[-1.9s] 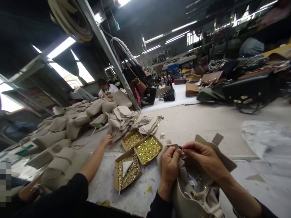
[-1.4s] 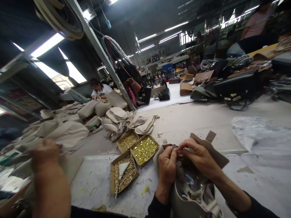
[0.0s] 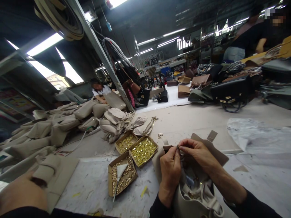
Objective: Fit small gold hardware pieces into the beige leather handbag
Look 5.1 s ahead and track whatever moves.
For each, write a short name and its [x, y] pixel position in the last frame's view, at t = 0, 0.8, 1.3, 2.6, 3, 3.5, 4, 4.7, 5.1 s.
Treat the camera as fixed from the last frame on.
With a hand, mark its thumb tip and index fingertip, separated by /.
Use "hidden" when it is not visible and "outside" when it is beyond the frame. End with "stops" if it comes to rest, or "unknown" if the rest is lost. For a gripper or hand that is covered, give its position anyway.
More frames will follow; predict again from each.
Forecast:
beige leather handbag: [195, 188] [191, 194] [192, 197] [193, 191] [197, 194] [196, 192] [196, 188] stops
left hand: [178, 151]/[182, 150] [171, 158]/[179, 158] [155, 155]/[155, 145] [167, 148]/[164, 154] [166, 147]/[165, 151] [167, 148]/[166, 151] [168, 149]/[165, 153] stops
right hand: [179, 148]/[180, 148] [181, 154]/[177, 156] [177, 172]/[176, 177] [174, 149]/[176, 151] [170, 153]/[171, 156] [172, 154]/[174, 157] [173, 154]/[174, 156] [174, 164]/[176, 166] [175, 168]/[176, 170]

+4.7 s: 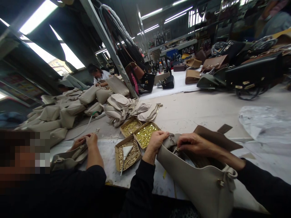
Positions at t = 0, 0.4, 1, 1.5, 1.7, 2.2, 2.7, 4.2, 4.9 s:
beige leather handbag: [201, 171] [201, 170] [200, 170] [198, 171] [197, 174] [196, 175] [198, 172] [199, 173] [194, 169]
left hand: [172, 133]/[168, 139] [172, 133]/[168, 138] [171, 133]/[167, 139] [171, 133]/[168, 138] [170, 131]/[167, 138] [170, 132]/[167, 139] [171, 130]/[168, 140] [173, 135]/[171, 144] [171, 136]/[170, 144]
right hand: [178, 148]/[180, 150] [179, 152]/[180, 153] [179, 150]/[179, 151] [175, 139]/[177, 140] [174, 141]/[177, 139] [174, 138]/[176, 140] [181, 136]/[177, 141] [178, 139]/[178, 143] [176, 139]/[179, 143]

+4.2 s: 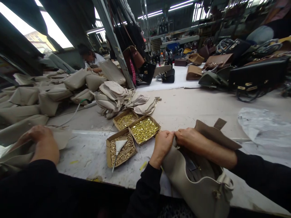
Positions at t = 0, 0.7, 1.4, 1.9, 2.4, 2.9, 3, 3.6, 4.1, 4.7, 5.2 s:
beige leather handbag: [199, 173] [195, 169] [199, 172] [198, 172] [197, 170] [195, 166] [196, 166] [200, 173] [203, 174] [205, 175] [209, 181]
left hand: [173, 132]/[170, 141] [171, 132]/[170, 141] [176, 139]/[174, 142] [177, 142]/[175, 144] [174, 143]/[171, 144] [175, 142]/[172, 142] [175, 141]/[172, 142] [172, 140]/[169, 141] [174, 137]/[174, 135] [176, 133]/[173, 140] [178, 136]/[171, 143]
right hand: [178, 136]/[178, 141] [176, 137]/[179, 141] [178, 136]/[180, 139] [180, 137]/[181, 140] [177, 140]/[182, 143] [180, 137]/[182, 140] [180, 137]/[181, 140] [177, 150]/[173, 148] [177, 146]/[176, 149] [184, 139]/[181, 141] [183, 141]/[181, 145]

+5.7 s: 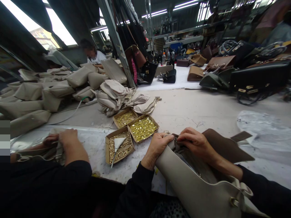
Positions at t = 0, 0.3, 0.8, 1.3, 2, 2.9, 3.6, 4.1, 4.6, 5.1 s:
left hand: [174, 137]/[168, 144] [175, 137]/[168, 144] [175, 138]/[170, 146] [174, 138]/[174, 144] [178, 143]/[175, 142] [177, 142]/[173, 139] [178, 142]/[174, 141] [180, 140]/[175, 137] stops
right hand: [180, 139]/[179, 143] [180, 140]/[178, 143] [180, 140]/[179, 142] [179, 140]/[179, 142] [180, 139]/[181, 139] [179, 138]/[177, 136] [182, 139]/[179, 136] [183, 138]/[180, 134] [181, 136]/[184, 138] [180, 141]/[180, 143]

